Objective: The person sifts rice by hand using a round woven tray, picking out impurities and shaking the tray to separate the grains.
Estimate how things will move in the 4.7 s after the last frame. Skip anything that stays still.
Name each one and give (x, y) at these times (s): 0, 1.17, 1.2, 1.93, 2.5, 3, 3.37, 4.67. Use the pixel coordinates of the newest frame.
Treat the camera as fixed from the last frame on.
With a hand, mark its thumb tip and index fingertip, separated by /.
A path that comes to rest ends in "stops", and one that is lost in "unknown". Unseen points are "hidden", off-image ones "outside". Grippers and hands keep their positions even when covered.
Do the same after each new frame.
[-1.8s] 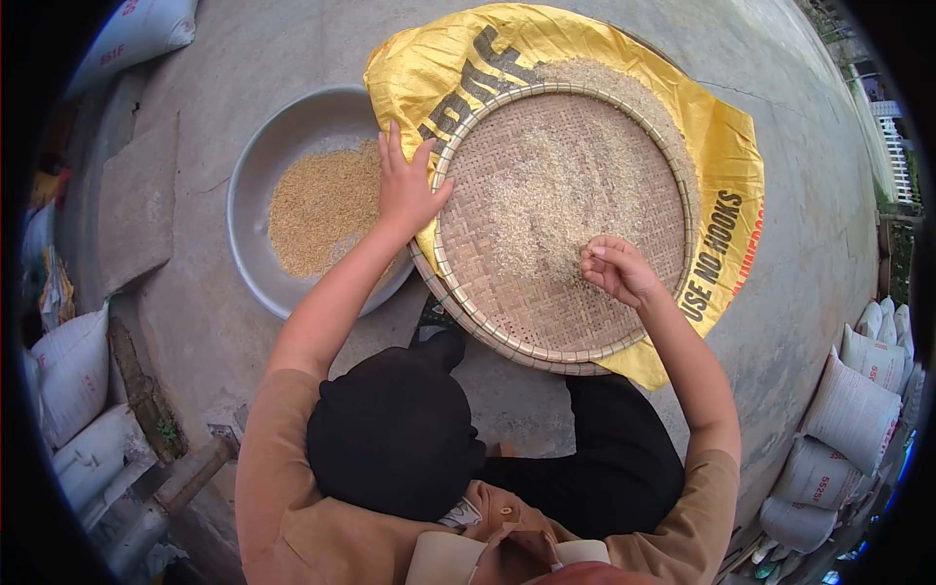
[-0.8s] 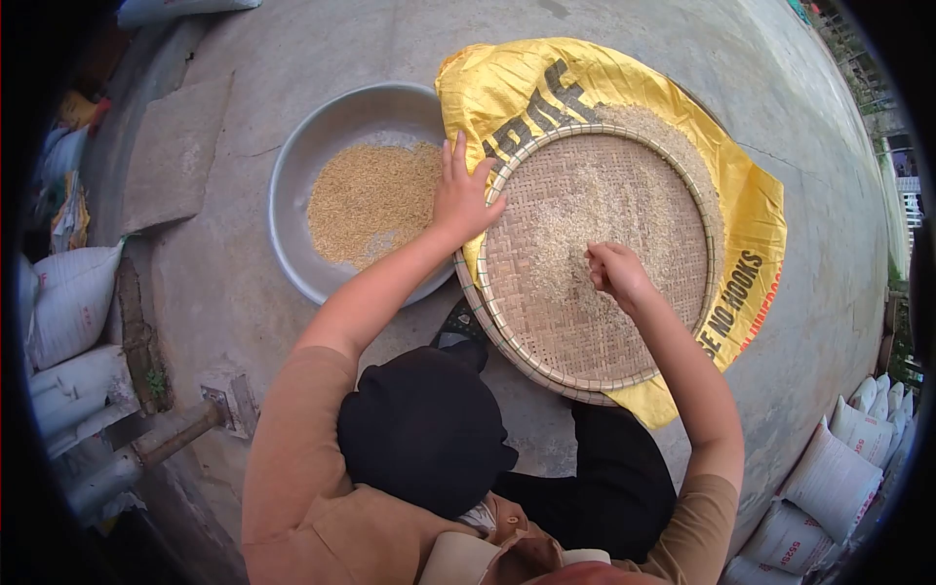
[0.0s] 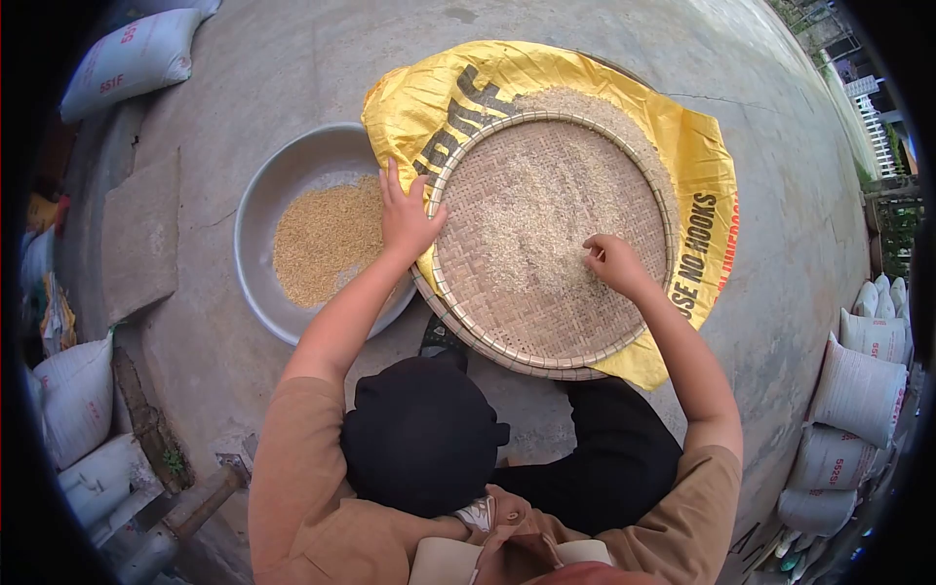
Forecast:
right hand: (588, 260)/(590, 245) (567, 232)/(567, 231) (567, 231)/(567, 231) (572, 228)/(565, 218) (567, 225)/(561, 217) (521, 190)/(519, 159) (580, 237)/(581, 229) (581, 237)/(577, 233)

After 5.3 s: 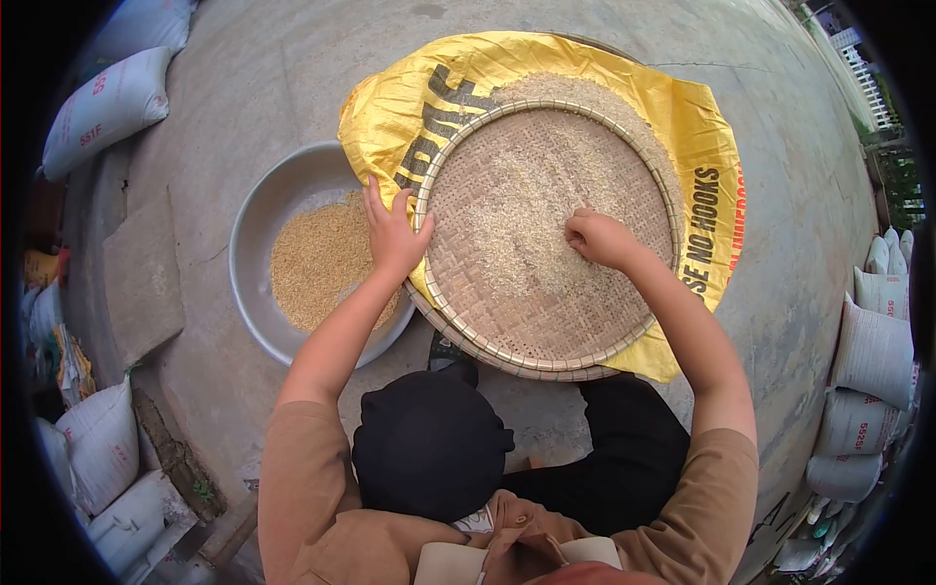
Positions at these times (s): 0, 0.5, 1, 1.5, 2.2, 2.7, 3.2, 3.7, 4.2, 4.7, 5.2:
right hand: (575, 241)/(574, 238) (576, 241)/(574, 238) (585, 224)/(583, 218) (574, 228)/(566, 215) (576, 218)/(572, 213) (578, 227)/(576, 227) (574, 226)/(572, 227) (580, 224)/(576, 224) (536, 176)/(529, 167) (593, 215)/(607, 187) (559, 259)/(549, 236)

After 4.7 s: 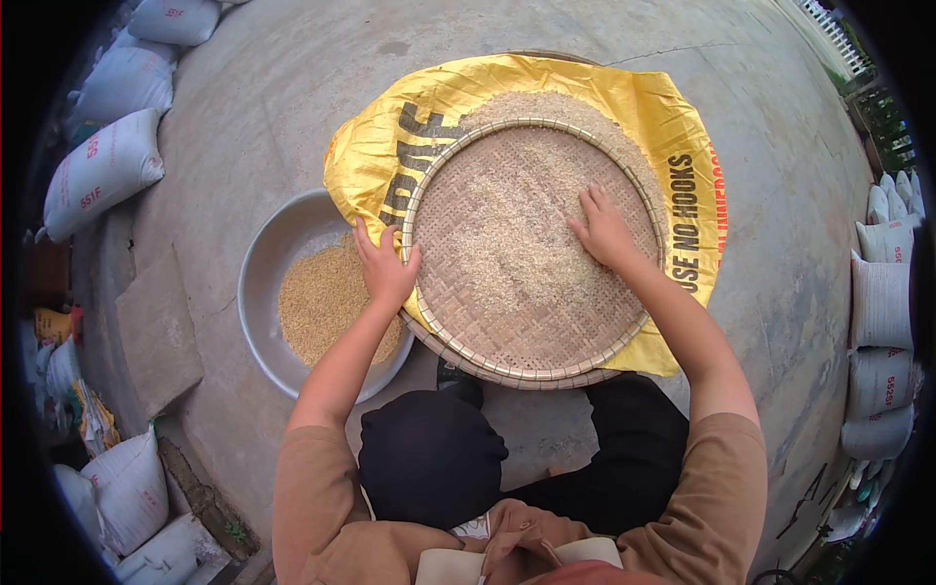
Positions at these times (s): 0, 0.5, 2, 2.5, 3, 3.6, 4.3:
right hand: (571, 223)/(581, 194) (542, 271)/(529, 251) (567, 257)/(568, 252) (570, 254)/(571, 252) (600, 236)/(595, 232) (603, 239)/(595, 243) (587, 288)/(585, 282)

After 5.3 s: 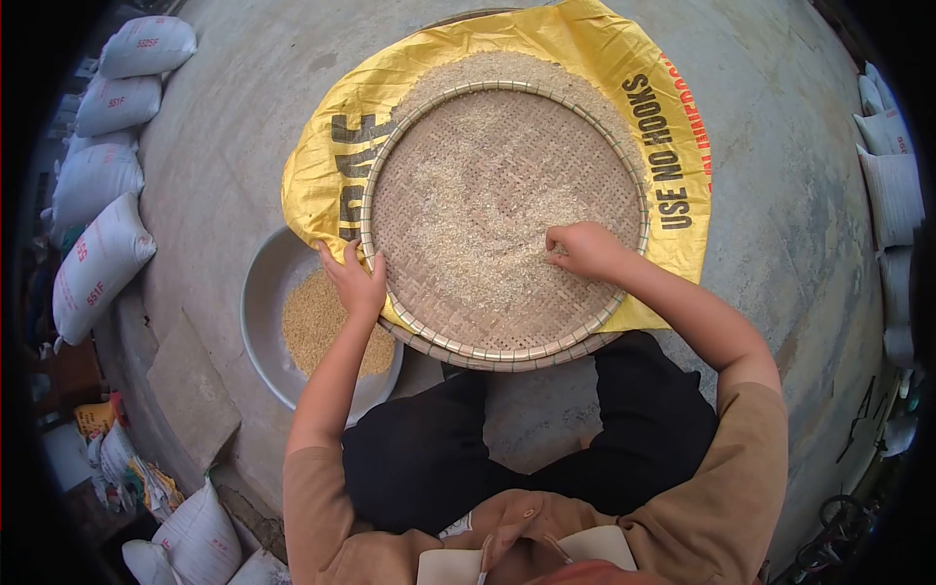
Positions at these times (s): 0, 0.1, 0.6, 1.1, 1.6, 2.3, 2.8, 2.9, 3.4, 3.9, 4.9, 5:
right hand: (553, 260)/(555, 249) (553, 260)/(554, 250) (559, 238)/(558, 240) (550, 238)/(552, 244) (550, 249)/(550, 243) (559, 209)/(559, 225) (553, 252)/(555, 246) (553, 252)/(555, 246) (556, 245)/(560, 242) (569, 201)/(566, 220) (590, 249)/(589, 243) (589, 246)/(588, 242)

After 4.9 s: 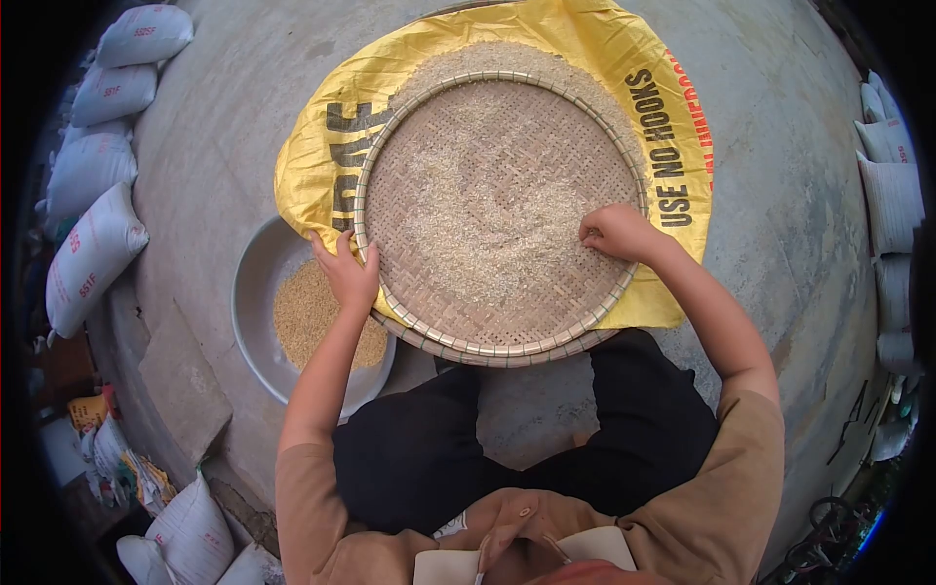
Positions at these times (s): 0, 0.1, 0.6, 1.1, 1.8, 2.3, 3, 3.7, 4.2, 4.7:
right hand: (587, 245)/(587, 239) (587, 241)/(586, 237) (580, 241)/(585, 236) (590, 202)/(584, 218) (579, 235)/(590, 240) (585, 243)/(586, 236) (619, 162)/(618, 189) (557, 263)/(558, 259) (565, 228)/(566, 240) (571, 212)/(579, 234)

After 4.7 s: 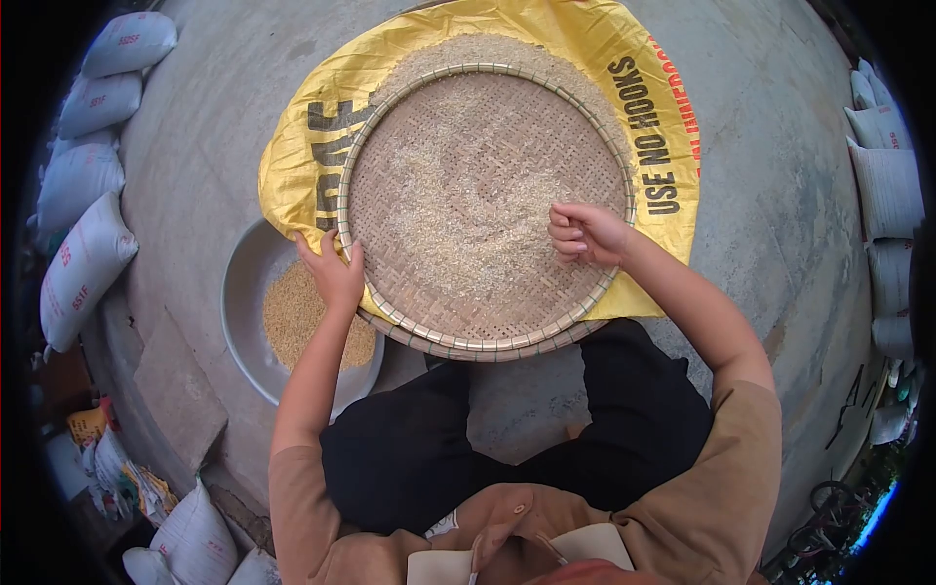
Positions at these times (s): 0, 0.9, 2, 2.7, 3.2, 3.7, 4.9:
round woven bamboo sieve tray: (487, 206) (487, 206) (487, 206) (487, 206) (474, 198) (503, 202) (485, 133)
right hand: (554, 203)/(563, 224) (252, 302)/(249, 263) (594, 177)/(607, 136) (602, 174)/(615, 134) (619, 161)/(633, 164) (653, 143)/(660, 145) (658, 121)/(665, 110)

